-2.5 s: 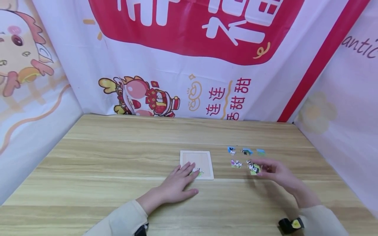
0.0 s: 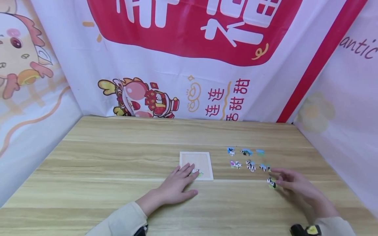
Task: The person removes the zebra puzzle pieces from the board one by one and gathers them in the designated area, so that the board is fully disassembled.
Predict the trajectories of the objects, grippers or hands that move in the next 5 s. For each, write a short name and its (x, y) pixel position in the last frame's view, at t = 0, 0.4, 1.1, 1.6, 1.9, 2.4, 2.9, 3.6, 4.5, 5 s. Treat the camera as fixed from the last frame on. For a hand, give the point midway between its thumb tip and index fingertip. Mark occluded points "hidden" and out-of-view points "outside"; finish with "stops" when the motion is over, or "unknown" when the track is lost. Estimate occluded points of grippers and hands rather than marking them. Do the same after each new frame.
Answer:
right hand: (270, 175) (260, 171) (218, 165) (197, 166) (194, 169) (193, 171) (193, 171) (193, 171) (193, 170) (194, 166)

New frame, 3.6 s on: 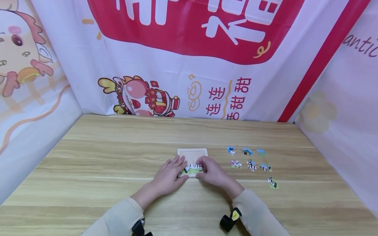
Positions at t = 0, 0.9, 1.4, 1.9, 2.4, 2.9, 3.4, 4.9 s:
zebra legs puzzle piece: (194, 169) (194, 169) (196, 166) (218, 160) (252, 164) (260, 179) (258, 181) (257, 182)
right hand: (193, 170) (193, 169) (194, 166) (216, 160) (248, 164) (258, 180) (256, 181) (253, 173)

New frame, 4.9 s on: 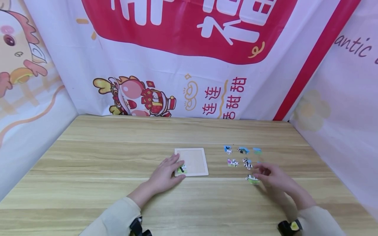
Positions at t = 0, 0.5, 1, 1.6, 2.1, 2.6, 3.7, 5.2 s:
green corner puzzle piece: (181, 170) (181, 170) (181, 170) (182, 169) (183, 169) (183, 169) (183, 168) (210, 161)
right hand: (249, 171) (215, 164) (185, 166) (179, 168) (180, 168) (180, 169) (180, 168) (207, 162)

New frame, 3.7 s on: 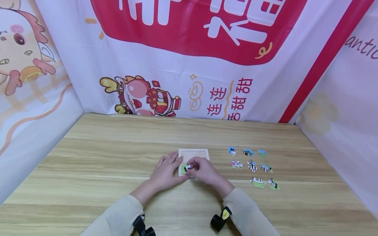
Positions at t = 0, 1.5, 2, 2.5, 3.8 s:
green corner puzzle piece: (187, 168) (215, 162) (239, 171) (240, 177) (240, 178)
right hand: (184, 168) (212, 163) (237, 172) (237, 178) (236, 179)

